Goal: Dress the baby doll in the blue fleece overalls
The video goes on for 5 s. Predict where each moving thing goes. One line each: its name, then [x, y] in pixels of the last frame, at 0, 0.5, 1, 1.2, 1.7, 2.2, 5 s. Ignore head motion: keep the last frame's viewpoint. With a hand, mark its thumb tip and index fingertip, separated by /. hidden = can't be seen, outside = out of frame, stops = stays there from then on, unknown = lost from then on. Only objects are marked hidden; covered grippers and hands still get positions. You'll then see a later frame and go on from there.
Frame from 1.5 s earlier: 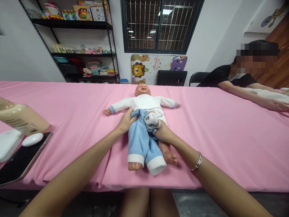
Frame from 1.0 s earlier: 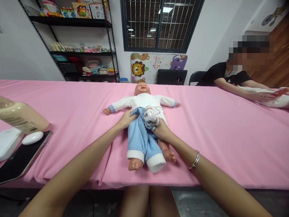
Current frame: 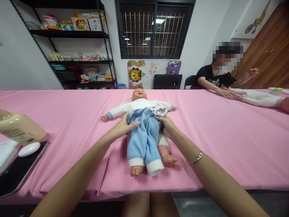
blue fleece overalls: [144, 134] [144, 130] [142, 134] [143, 141] [141, 145] [145, 154] [147, 153]
left hand: [140, 121]/[135, 112] [134, 127]/[136, 115] [141, 126]/[127, 101] [144, 132]/[148, 122] [137, 142]/[144, 144] [146, 141]/[144, 147] [144, 141]/[156, 138]
right hand: [153, 116]/[152, 113] [159, 113]/[157, 113] [149, 119]/[150, 127] [148, 122]/[146, 125] [155, 119]/[154, 113] [154, 114]/[156, 105] [150, 116]/[151, 110]

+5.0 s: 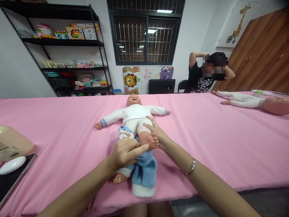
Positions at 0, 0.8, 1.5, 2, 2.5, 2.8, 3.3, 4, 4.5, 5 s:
blue fleece overalls: [141, 162] [140, 161] [133, 160] [135, 161] [135, 158] [138, 160] [133, 158] [137, 157] [137, 154] [137, 152]
left hand: [139, 149]/[149, 146] [140, 154]/[144, 148] [132, 142]/[134, 141] [136, 139]/[134, 143] [132, 130]/[132, 133] [133, 135]/[134, 136] [130, 130]/[130, 131] [135, 134]/[135, 133] [133, 130]/[131, 127] [132, 128]/[131, 126]
right hand: [144, 123]/[146, 116] [143, 126]/[147, 117] [144, 123]/[139, 121] [144, 124]/[143, 117] [142, 132]/[150, 112] [139, 138]/[140, 115] [142, 149]/[139, 118] [147, 135]/[141, 116] [151, 129]/[146, 117] [149, 132]/[144, 119]

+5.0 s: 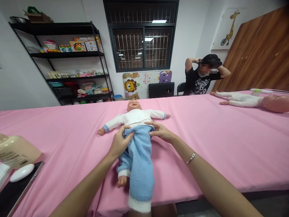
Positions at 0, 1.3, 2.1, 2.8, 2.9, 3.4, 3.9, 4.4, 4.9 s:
blue fleece overalls: [139, 156] [141, 153] [143, 149] [142, 151] [141, 151] [143, 145] [142, 140] [141, 142] [140, 144]
left hand: [133, 132]/[132, 130] [142, 136]/[137, 136] [147, 132]/[143, 125] [141, 130]/[140, 131] [141, 130]/[140, 131] [142, 132]/[141, 133] [134, 127]/[130, 124] [133, 132]/[134, 130] [127, 134]/[124, 135]
right hand: [149, 135]/[145, 123] [149, 128]/[151, 127] [152, 125]/[151, 124] [147, 136]/[142, 128] [152, 148]/[141, 133] [153, 135]/[147, 123] [149, 126]/[149, 120] [146, 134]/[146, 135] [154, 130]/[151, 130]

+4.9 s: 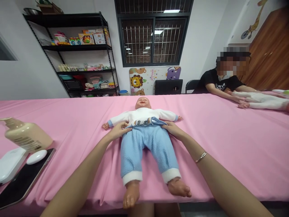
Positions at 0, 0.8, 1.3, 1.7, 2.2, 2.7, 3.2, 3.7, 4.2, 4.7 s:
blue fleece overalls: [146, 140] [146, 143] [144, 143] [144, 144] [146, 149] [148, 151] [147, 149] stops
left hand: [133, 128]/[130, 129] [130, 130]/[129, 131] [126, 119]/[124, 118] [122, 121]/[118, 119] [137, 127]/[139, 128] [137, 126]/[136, 124] [126, 118]/[128, 117] [132, 125]/[131, 125] [119, 120]/[121, 120] [132, 123]/[133, 122]
right hand: [161, 127]/[158, 126] [160, 127]/[158, 126] [161, 118]/[163, 121] [160, 121]/[163, 118] [148, 132]/[147, 132] [149, 134]/[148, 136] stops

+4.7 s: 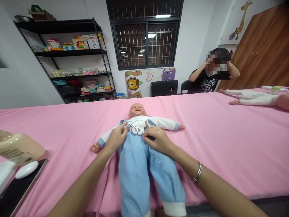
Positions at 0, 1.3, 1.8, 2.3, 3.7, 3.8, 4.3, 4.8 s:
blue fleece overalls: [144, 153] hidden [144, 158] [142, 159] [142, 147] [141, 147] [142, 149] [141, 144]
right hand: [144, 138]/[143, 140] [100, 123]/[93, 117] [115, 122]/[119, 128] [106, 113]/[111, 114] unknown

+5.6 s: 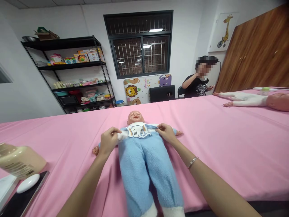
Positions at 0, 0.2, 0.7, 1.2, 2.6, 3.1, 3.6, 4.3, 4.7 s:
blue fleece overalls: [144, 154] [146, 158] [147, 160] [148, 162] [148, 163] [145, 161] [143, 159] stops
left hand: [115, 134]/[121, 133] [148, 133]/[152, 130] [152, 128]/[151, 118] [154, 129]/[152, 121] [152, 133]/[150, 126] [156, 120]/[157, 117] [133, 105]/[133, 100] [123, 134]/[122, 134] [123, 135]/[125, 133]
right hand: [156, 130]/[157, 129] [158, 127]/[159, 128] [165, 137]/[168, 123] [169, 124]/[176, 111] [148, 118]/[151, 123] unknown

